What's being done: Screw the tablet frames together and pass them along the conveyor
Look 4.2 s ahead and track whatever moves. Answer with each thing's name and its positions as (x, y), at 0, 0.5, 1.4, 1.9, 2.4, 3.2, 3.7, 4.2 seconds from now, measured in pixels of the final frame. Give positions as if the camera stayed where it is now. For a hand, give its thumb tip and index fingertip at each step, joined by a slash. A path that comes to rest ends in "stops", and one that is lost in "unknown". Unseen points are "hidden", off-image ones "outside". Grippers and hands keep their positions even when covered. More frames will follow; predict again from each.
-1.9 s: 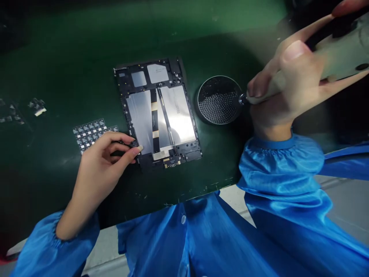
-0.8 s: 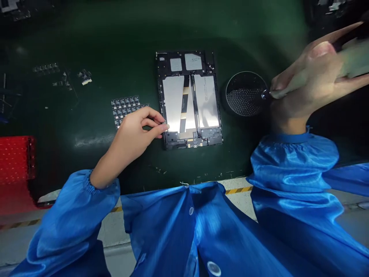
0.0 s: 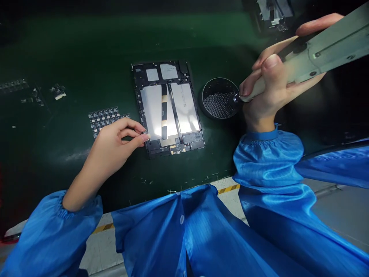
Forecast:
left hand: (148, 136)/(143, 132) (150, 136)/(144, 132) (154, 136)/(146, 125) (152, 135)/(145, 127) (152, 136)/(145, 128) (153, 137)/(145, 130) (151, 137)/(142, 130) (150, 136)/(140, 124)
right hand: (276, 57)/(291, 33) (268, 56)/(288, 35) (103, 98)/(133, 86) (107, 104)/(125, 89) (101, 107)/(89, 99) (100, 106)/(112, 87) (97, 115)/(102, 82) (235, 50)/(257, 5)

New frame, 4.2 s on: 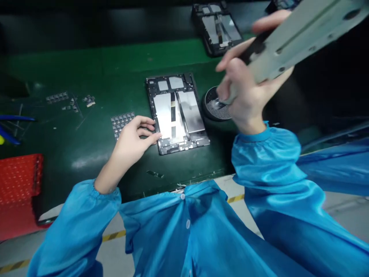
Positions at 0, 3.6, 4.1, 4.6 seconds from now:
black tablet frame with silver panel: (219, 28) (219, 28) (219, 28) (182, 32)
left hand: (162, 135)/(154, 125) (162, 69)/(161, 46) (211, 112)/(221, 68) (169, 55)/(164, 43)
right hand: (229, 64)/(243, 35) (246, 62)/(271, 46) (265, 65)/(268, 53) (258, 72)/(260, 59)

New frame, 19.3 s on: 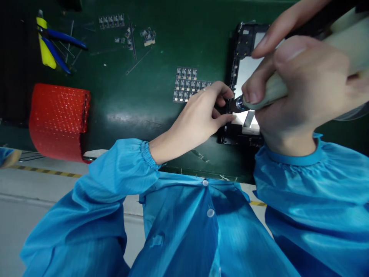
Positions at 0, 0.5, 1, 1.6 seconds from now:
left hand: (227, 118)/(232, 103) (230, 116)/(234, 105) (231, 114)/(225, 101) (234, 112)/(229, 88)

